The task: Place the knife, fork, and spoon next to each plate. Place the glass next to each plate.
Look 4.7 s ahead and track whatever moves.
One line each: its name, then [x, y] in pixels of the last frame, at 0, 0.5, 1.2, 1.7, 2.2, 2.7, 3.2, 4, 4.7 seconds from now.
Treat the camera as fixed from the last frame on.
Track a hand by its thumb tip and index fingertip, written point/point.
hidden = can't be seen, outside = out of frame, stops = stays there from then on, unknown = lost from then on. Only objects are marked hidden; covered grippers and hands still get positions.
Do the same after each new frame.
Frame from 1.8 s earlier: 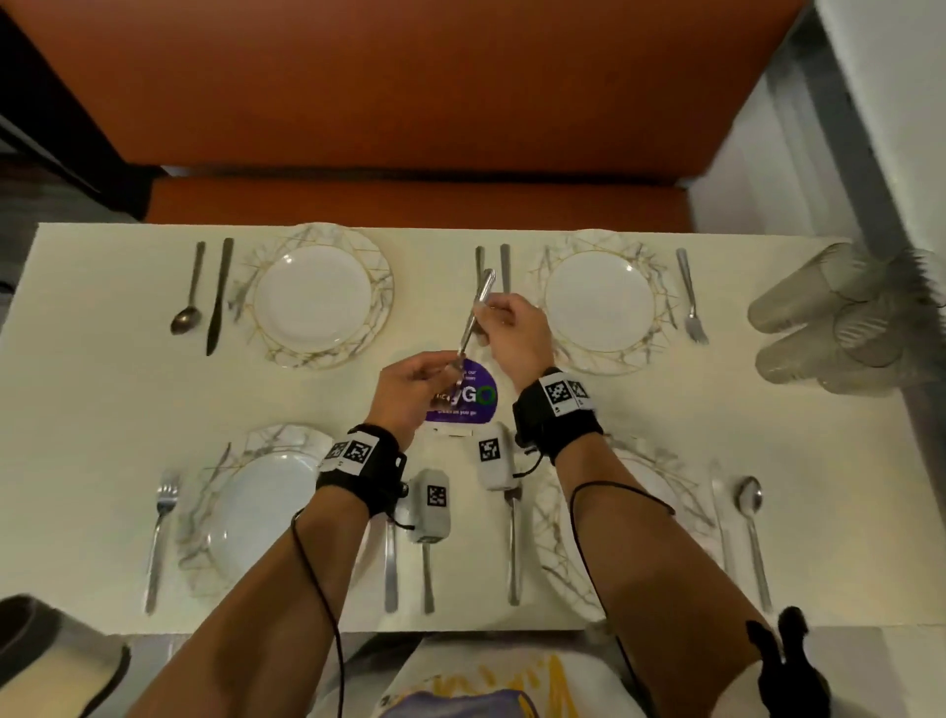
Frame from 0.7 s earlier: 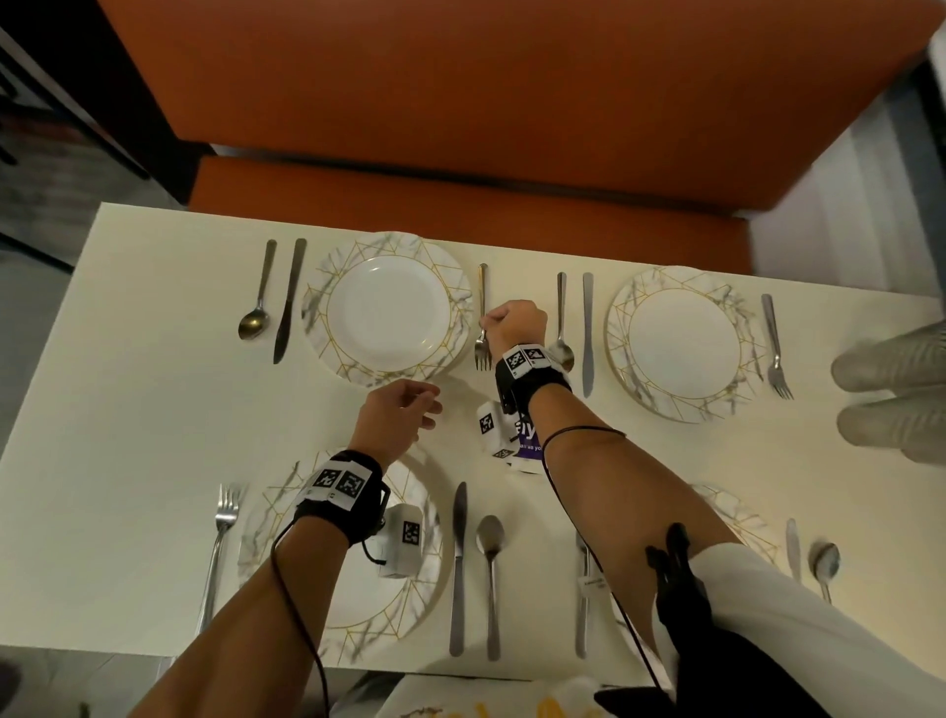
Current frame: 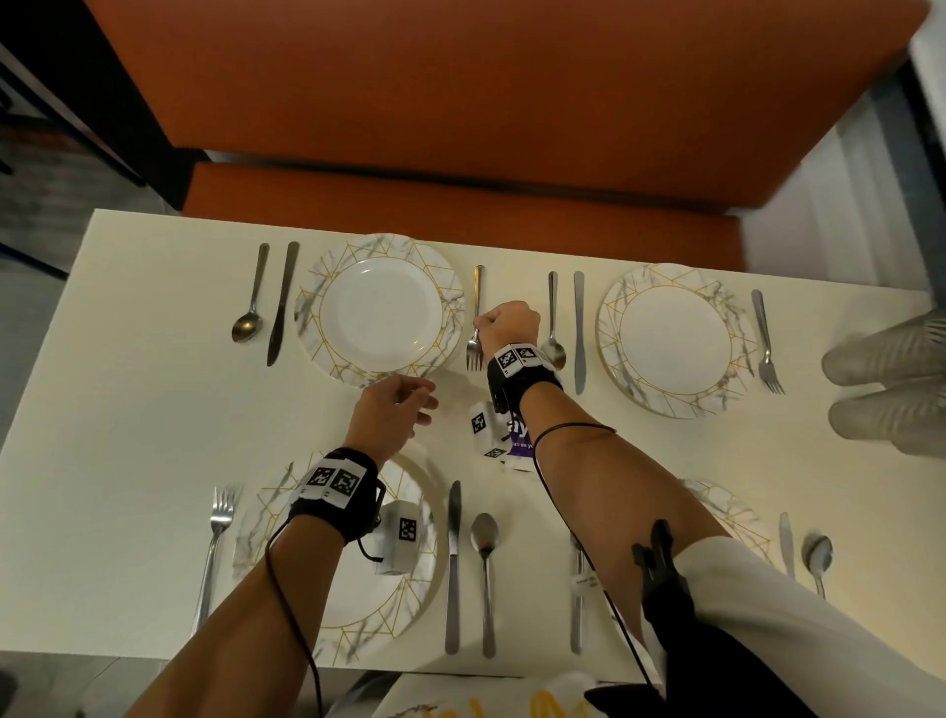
ribbed drinking glass: [881, 415] [881, 415] [902, 398] [882, 391] [866, 400] [643, 362] [345, 368] [285, 369] [260, 378]
ribbed drinking glass: [922, 434] [922, 434] outside [939, 410] [928, 435] [709, 399] [447, 423] [435, 440] [435, 449]
left hand: [421, 391]/[431, 391] [502, 366]/[512, 366] outside outside outside/[945, 381] [737, 426]/[667, 349] [367, 406]/[291, 360] [292, 405]/[224, 359] [382, 362]/[328, 309]
right hand: [480, 320]/[479, 327] [551, 328]/[538, 325] outside outside outside [745, 441]/[774, 366] [431, 480]/[449, 397] [404, 488]/[430, 401] [508, 437]/[529, 383]

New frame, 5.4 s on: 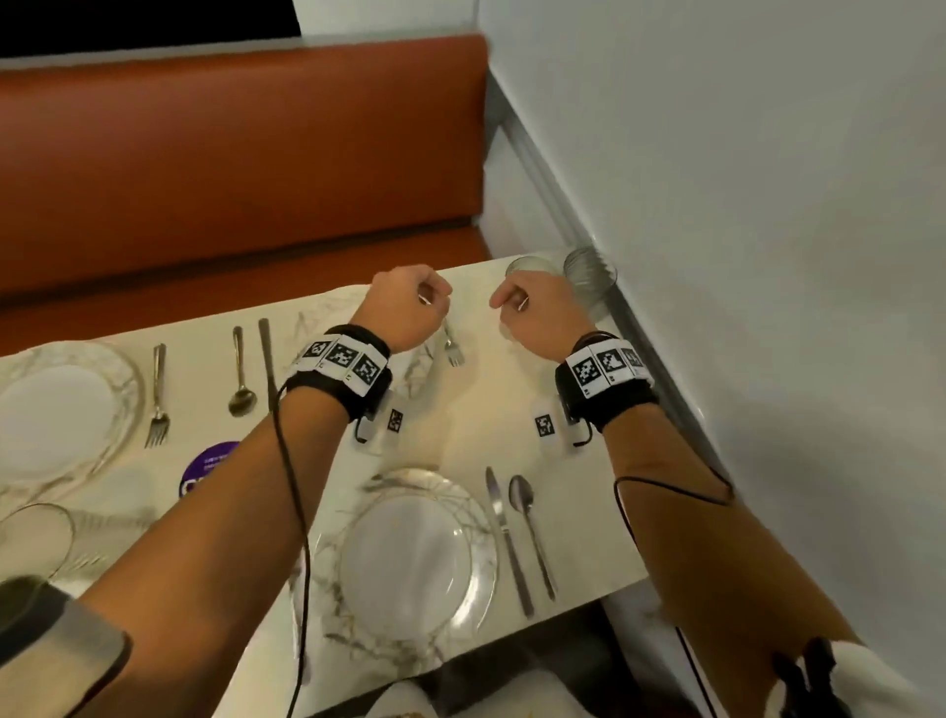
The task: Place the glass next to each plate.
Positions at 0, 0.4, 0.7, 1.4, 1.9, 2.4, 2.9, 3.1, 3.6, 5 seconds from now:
ribbed drinking glass: [526, 275] [529, 294] [527, 295] [438, 320] [336, 383] [314, 421] [319, 423] [316, 423] [312, 430] [308, 439]
ribbed drinking glass: [587, 277] [566, 298] [569, 292] [559, 292] [434, 365] [433, 407] [451, 419] [460, 422] [466, 429] [472, 430]
left hand: [445, 296]/[449, 292] [564, 292]/[532, 236] [552, 313]/[531, 253] [462, 308]/[425, 268] [351, 385]/[308, 340] [327, 450]/[285, 392] [342, 433]/[297, 390] [343, 433]/[296, 389] [337, 439]/[291, 391] [204, 619]/[211, 610]
right hand: [513, 309]/[494, 308] [587, 275]/[569, 272] [597, 270]/[580, 261] [555, 298]/[570, 254] [415, 386]/[421, 328] [393, 447]/[417, 380] [406, 432]/[426, 404] [422, 436]/[440, 404] [423, 441]/[447, 404] [268, 530]/[252, 529]

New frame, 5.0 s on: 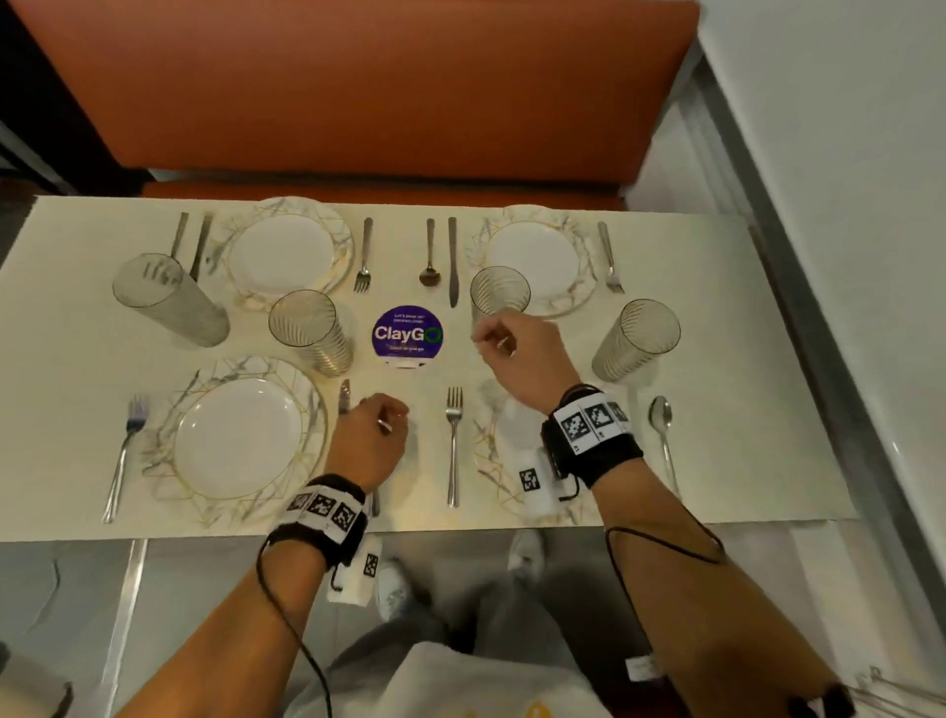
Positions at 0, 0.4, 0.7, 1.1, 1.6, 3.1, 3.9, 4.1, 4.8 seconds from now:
silver fork: [454, 446] [454, 446] [454, 446] [454, 444] [456, 445] [456, 445] [453, 423] stops
left hand: [400, 416]/[405, 412] [445, 472]/[435, 470] [446, 468]/[439, 469] [452, 468]/[444, 469] [450, 461]/[452, 468] [447, 452]/[439, 463] [346, 494]/[335, 477] [362, 514]/[352, 477] [369, 502]/[361, 459]
right hand: [487, 345]/[477, 340] [460, 413]/[459, 378] [452, 408]/[456, 379] [464, 406]/[453, 389] [459, 397]/[452, 384] [460, 390]/[453, 381] [380, 441]/[370, 423] [369, 451]/[357, 399] [374, 437]/[369, 389]

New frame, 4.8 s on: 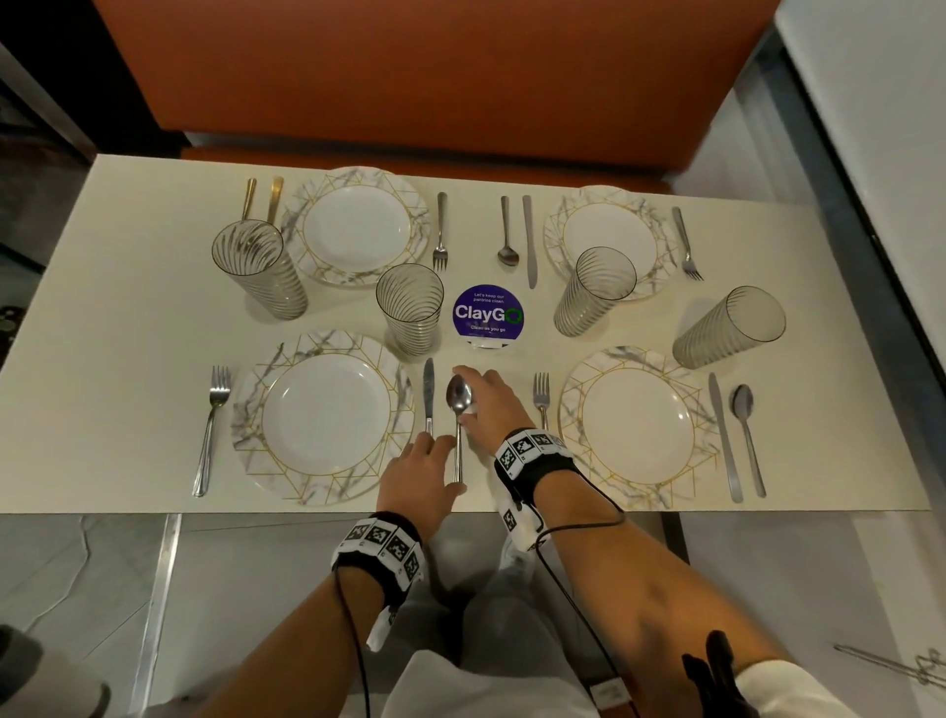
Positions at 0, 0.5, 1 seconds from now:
left hand: [464, 481]/[452, 439] [415, 495]/[428, 459] [426, 486]/[427, 459]

